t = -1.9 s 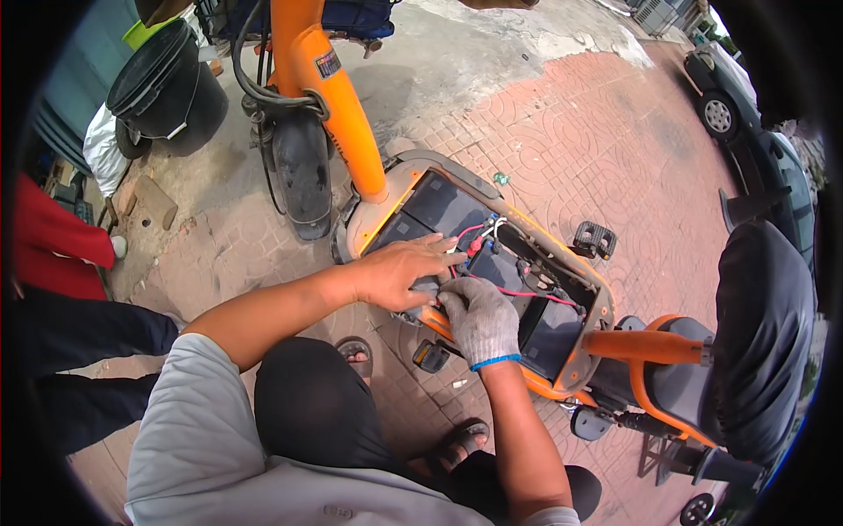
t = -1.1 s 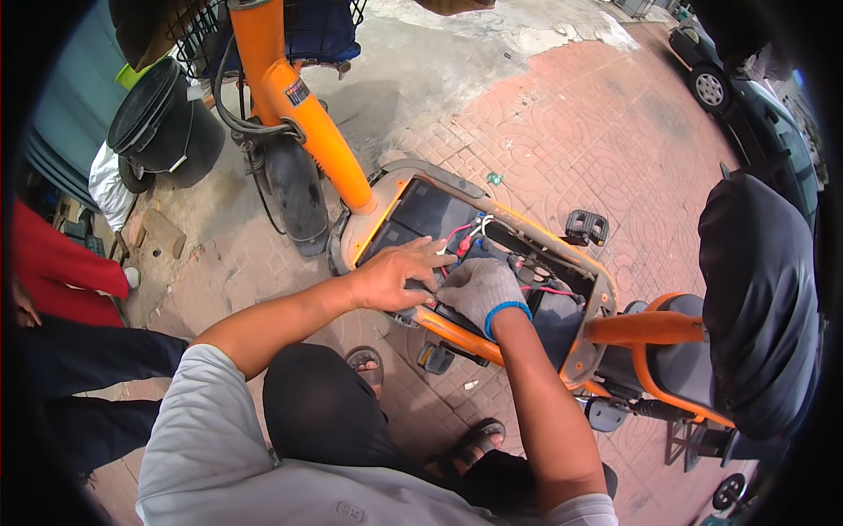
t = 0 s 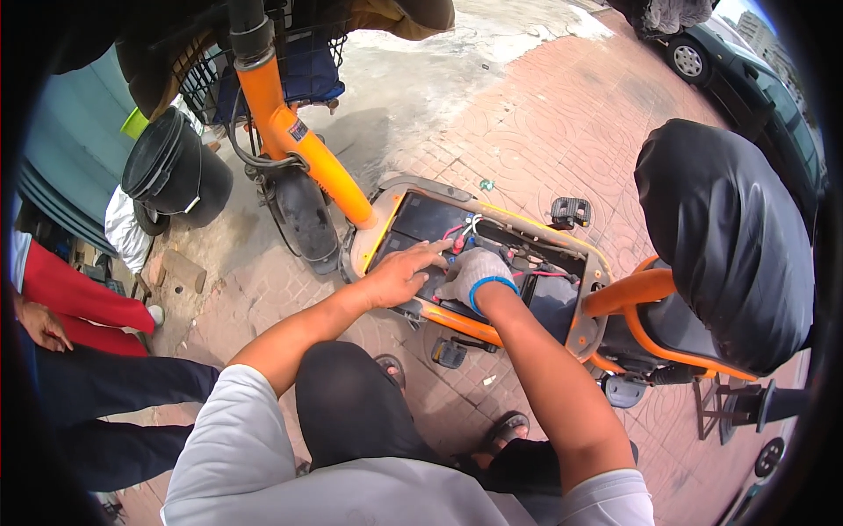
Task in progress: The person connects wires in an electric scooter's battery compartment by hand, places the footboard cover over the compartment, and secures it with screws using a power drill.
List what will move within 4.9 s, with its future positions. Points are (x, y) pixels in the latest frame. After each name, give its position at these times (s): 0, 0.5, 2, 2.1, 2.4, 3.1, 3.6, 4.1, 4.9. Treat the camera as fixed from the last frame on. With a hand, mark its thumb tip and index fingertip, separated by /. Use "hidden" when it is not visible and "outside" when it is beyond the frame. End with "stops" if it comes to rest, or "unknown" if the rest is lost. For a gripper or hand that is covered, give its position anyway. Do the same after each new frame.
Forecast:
left hand: (421, 279)/(443, 266) (444, 244)/(454, 234) (462, 238)/(473, 212) (463, 239)/(474, 213) (455, 237)/(467, 209) (446, 223)/(455, 209) (455, 227)/(468, 214) (457, 229)/(468, 219) (459, 233)/(467, 221)
right hand: (443, 296)/(452, 279) (444, 296)/(450, 283) (480, 217)/(492, 220) (480, 219)/(489, 224) (477, 217)/(488, 220) (466, 217)/(470, 214) (477, 221)/(477, 219) stops

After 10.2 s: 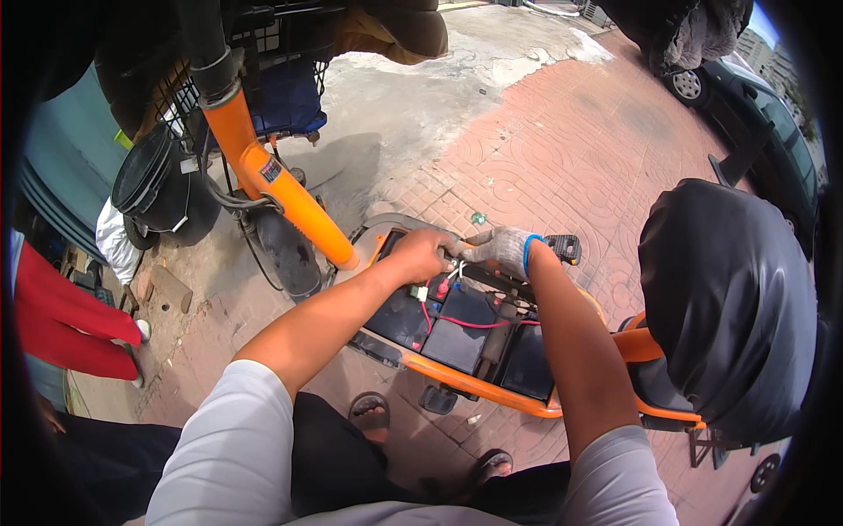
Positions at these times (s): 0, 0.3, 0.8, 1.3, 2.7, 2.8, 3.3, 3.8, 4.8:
left hand: (449, 269)/(450, 254) (452, 268)/(453, 252) (449, 270)/(451, 262) (450, 264)/(446, 258) (447, 257)/(431, 254) (440, 256)/(422, 250) (450, 267)/(433, 255) (457, 259)/(432, 266) (462, 252)/(440, 263)
right hand: (460, 252)/(469, 260) (460, 261)/(466, 257) (457, 266)/(465, 259) (459, 275)/(465, 250) (453, 272)/(466, 239) (452, 273)/(466, 242) (460, 277)/(467, 240) (461, 269)/(467, 238) (474, 278)/(485, 244)

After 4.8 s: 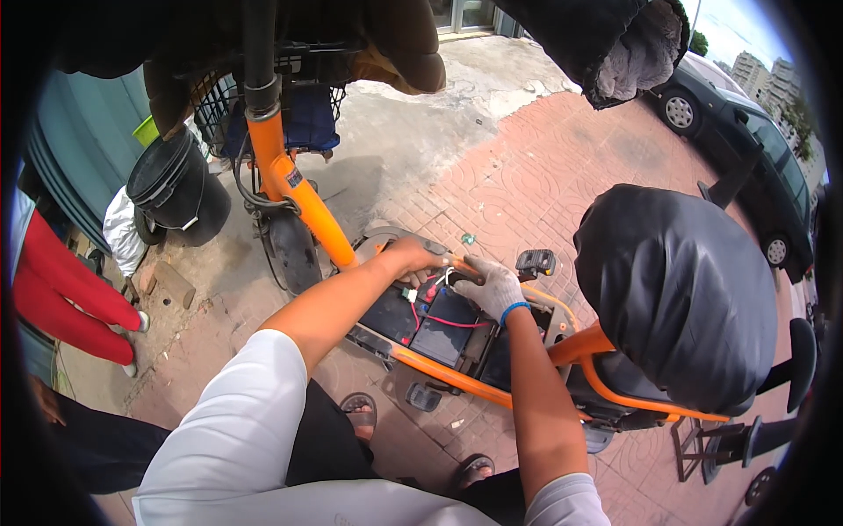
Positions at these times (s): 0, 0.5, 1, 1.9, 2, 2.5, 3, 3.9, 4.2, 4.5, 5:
left hand: (449, 264)/(429, 274) (449, 264)/(424, 269) (330, 422)/(329, 428) (311, 491)/(304, 482) (320, 478)/(315, 470) (329, 376)/(338, 372) (377, 420)/(392, 408) (401, 421)/(413, 402) (409, 427)/(422, 409) (442, 436)/(458, 421) (575, 473)/(587, 462)
right hand: (459, 286)/(469, 257) (461, 282)/(476, 259) (463, 279)/(466, 248) (436, 346)/(423, 319) (449, 366)/(441, 349) (597, 441)/(593, 439) outside outside outside outside outside

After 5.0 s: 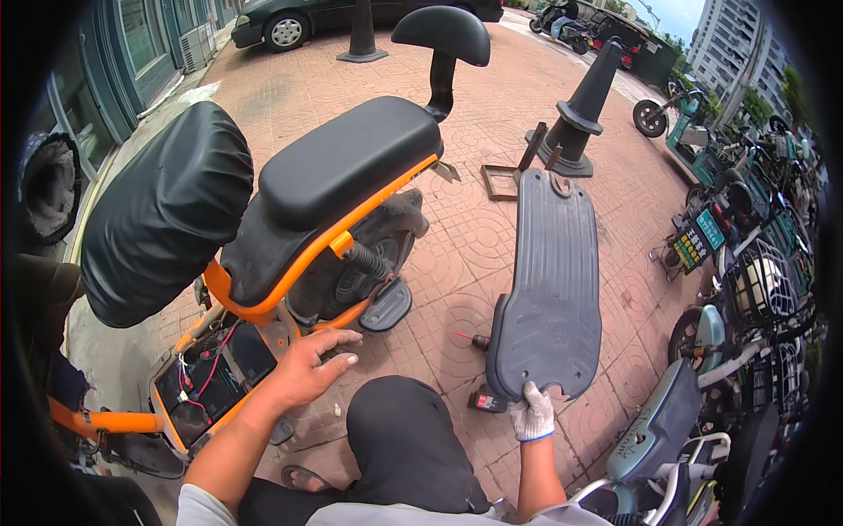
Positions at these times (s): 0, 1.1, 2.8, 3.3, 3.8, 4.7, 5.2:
dark grey footboard cover: (549, 289) (520, 296) (590, 299) (558, 314) (540, 326) (314, 424) (99, 449)
left hand: (352, 363)/(358, 342) (461, 344)/(463, 308) (447, 251)/(457, 265) (418, 231)/(441, 243) (393, 247)/(432, 249) (260, 412)/(239, 395) (113, 446)/(123, 428)
right hand: (532, 385)/(537, 365) (502, 395)/(507, 380) (532, 390)/(540, 349) (620, 368)/(612, 345) (659, 368)/(647, 364) (589, 297)/(587, 299) (361, 404)/(362, 368)

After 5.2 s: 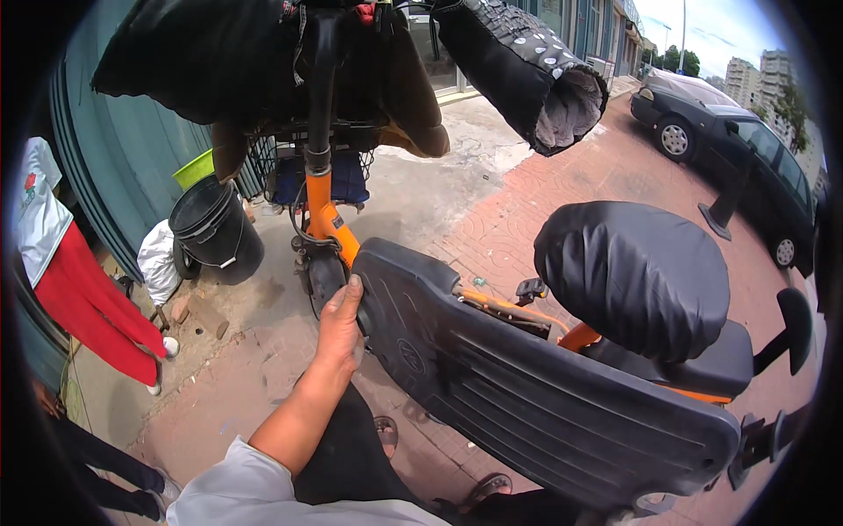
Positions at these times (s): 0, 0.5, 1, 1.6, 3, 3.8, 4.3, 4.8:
dark grey footboard cover: (533, 392) (425, 353) (448, 321) (460, 324) (471, 339) (475, 366) (483, 347) (483, 347)
left hand: (354, 277)/(373, 277) (289, 266)/(291, 267) (355, 237)/(359, 241) (368, 256)/(361, 240) (432, 291)/(428, 281) (540, 319)/(541, 310) (512, 293)/(523, 284) (513, 375)/(514, 374)
right hand: (595, 498)/(618, 482) (509, 424)/(522, 415) (554, 381)/(563, 380) (559, 384)/(573, 385) (445, 326)/(468, 305) (437, 395)/(436, 378) (569, 519)/(580, 521) outside

